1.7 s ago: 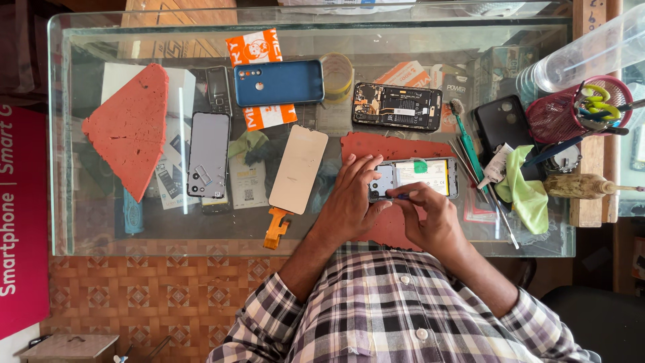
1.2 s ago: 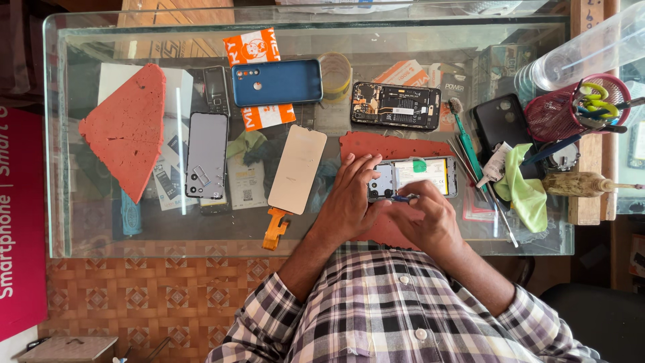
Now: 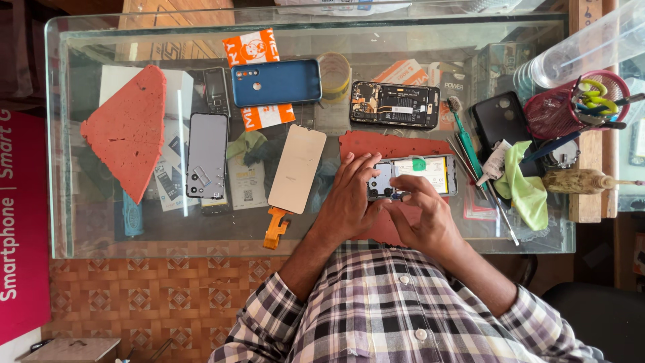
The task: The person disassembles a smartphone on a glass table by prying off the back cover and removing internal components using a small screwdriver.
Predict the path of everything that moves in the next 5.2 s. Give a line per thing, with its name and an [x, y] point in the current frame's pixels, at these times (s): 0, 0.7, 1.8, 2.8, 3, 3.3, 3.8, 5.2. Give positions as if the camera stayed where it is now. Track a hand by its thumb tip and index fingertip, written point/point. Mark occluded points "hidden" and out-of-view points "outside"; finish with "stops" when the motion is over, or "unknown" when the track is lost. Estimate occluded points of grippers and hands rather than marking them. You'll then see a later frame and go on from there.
small blue screwdriver: [400, 194] [414, 190] [460, 192] [421, 217] [419, 221] [411, 218] [403, 215] [403, 212]
left hand: [390, 200]/[375, 168] [393, 205]/[377, 169] [314, 172]/[309, 172] [388, 212]/[369, 191] stops
right hand: [393, 204]/[411, 195] [404, 195]/[431, 183] [446, 197]/[489, 188] [408, 220]/[449, 216] [406, 222]/[441, 218] [401, 221]/[436, 219] [399, 223]/[418, 217] [402, 217]/[424, 210]

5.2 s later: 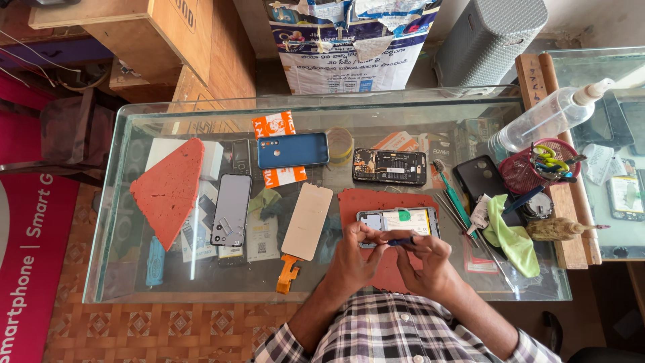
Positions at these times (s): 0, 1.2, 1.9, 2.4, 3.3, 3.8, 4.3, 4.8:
small blue screwdriver: [397, 242] [389, 222] [385, 222] [386, 221] [395, 221] [419, 219] [410, 226] [396, 222]
left hand: [386, 244]/[368, 228] [378, 234]/[367, 209] [388, 248]/[364, 202] [387, 247]/[363, 202] [349, 228]/[346, 225] [358, 226]/[352, 224] [381, 232]/[364, 218] [381, 228]/[365, 215]
right hand: [398, 249]/[414, 238] [384, 230]/[401, 212] [380, 228]/[392, 213] [380, 232]/[393, 214] [389, 226]/[404, 215] [407, 224]/[438, 211] [397, 234]/[433, 221] [395, 232]/[410, 217]

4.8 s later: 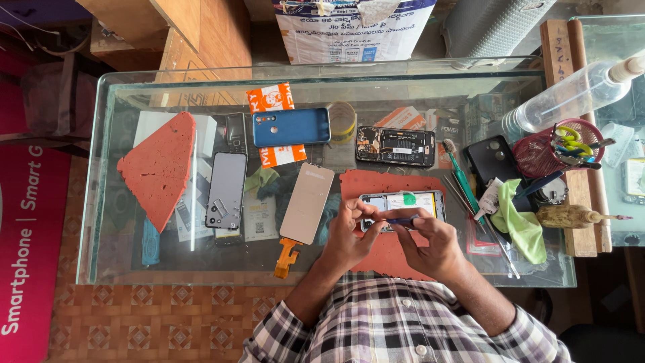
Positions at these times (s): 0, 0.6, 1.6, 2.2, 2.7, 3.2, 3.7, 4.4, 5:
small blue screwdriver: [400, 221] [392, 194] [388, 191] [383, 193] [388, 192] [429, 192] [404, 242] [415, 233] [404, 234]
left hand: [383, 223]/[366, 209] [371, 212]/[366, 186] [389, 238]/[365, 190] [389, 238]/[363, 190] [333, 195]/[333, 188] [320, 193]/[317, 195] [318, 193]/[313, 191] [378, 235]/[357, 215] [376, 233]/[356, 212]
right hand: [399, 229]/[417, 218] [394, 202]/[403, 192] [375, 197]/[394, 187] [373, 200]/[385, 194] [380, 196]/[396, 184] [416, 199]/[447, 185] [402, 250]/[412, 223] [401, 239]/[439, 226] [393, 239]/[425, 233]

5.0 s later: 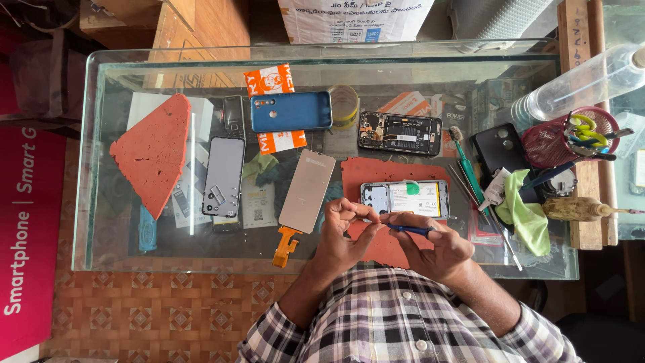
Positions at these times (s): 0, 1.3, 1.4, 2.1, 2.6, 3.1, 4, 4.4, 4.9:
small blue screwdriver: [407, 229] [372, 198] [371, 198] [376, 191] [375, 193] [375, 192] [393, 185] [396, 183] [387, 187]
left hand: [378, 226]/[357, 205] [353, 209]/[344, 186] [354, 208]/[344, 187] [360, 210]/[345, 187] [360, 207]/[346, 185] [360, 206]/[346, 185] [369, 195]/[363, 192] [348, 188]/[345, 185] [355, 199]/[343, 185]
right hand: [395, 233]/[429, 229] [375, 202]/[378, 194] [374, 203]/[378, 193] [376, 198]/[387, 182] [375, 200]/[385, 183] [375, 201]/[386, 185] [389, 191]/[410, 175] [390, 192]/[413, 175] [383, 194]/[401, 178]

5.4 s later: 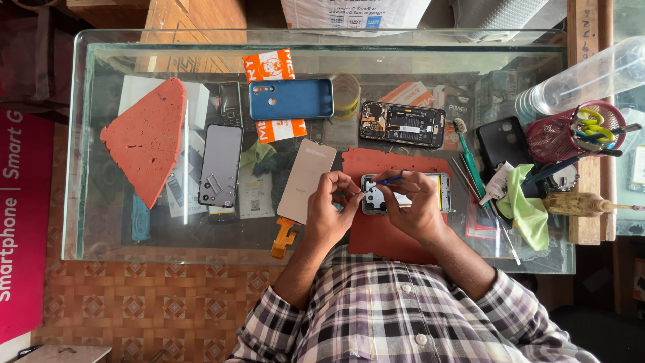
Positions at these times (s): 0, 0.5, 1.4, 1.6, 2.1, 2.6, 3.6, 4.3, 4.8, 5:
small blue screwdriver: [389, 180] [390, 181] [399, 186] [398, 189] [385, 195] [388, 195] [379, 190] [374, 187] [370, 190] [370, 190]
left hand: [362, 195]/[348, 179] [362, 194]/[349, 180] [367, 196]/[354, 184] [368, 196]/[350, 182] [368, 195]/[350, 184] [368, 194]/[348, 184] [368, 191]/[348, 182] [357, 198]/[351, 182] [378, 222]/[350, 177] [374, 216]/[352, 172]
right hand: [384, 188]/[403, 170] [384, 191]/[409, 173] [388, 193]/[418, 181] [388, 196]/[418, 184] [381, 201]/[399, 194] [381, 201]/[403, 193] [380, 196]/[388, 183] [378, 194]/[386, 182] [368, 198]/[380, 184] [369, 198]/[379, 180]

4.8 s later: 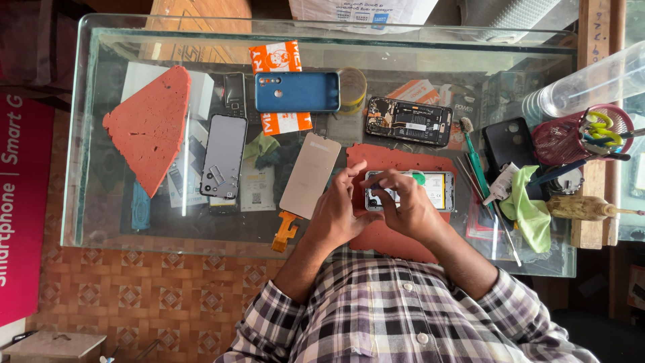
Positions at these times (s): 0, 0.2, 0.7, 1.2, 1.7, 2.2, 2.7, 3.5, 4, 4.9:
small blue screwdriver: [375, 186] [374, 185] [375, 185] [375, 183] [374, 186] [373, 186] [373, 187] [378, 184] [400, 185] [425, 185]
left hand: [381, 218]/[355, 172] [377, 212]/[356, 167] [377, 211]/[355, 167] [376, 212]/[356, 166] [376, 209]/[353, 166] [376, 210]/[352, 168] [289, 167]/[289, 158] [243, 175]/[237, 178] [358, 192]/[351, 186] [250, 161]/[238, 154]
right hand: [372, 193]/[385, 179] [373, 193]/[384, 175] [365, 193]/[384, 182] [369, 188]/[381, 181] [365, 190]/[380, 178] [370, 192]/[383, 180] [372, 192]/[384, 187] [369, 191]/[388, 178] [390, 192]/[419, 181] [414, 192]/[452, 180]

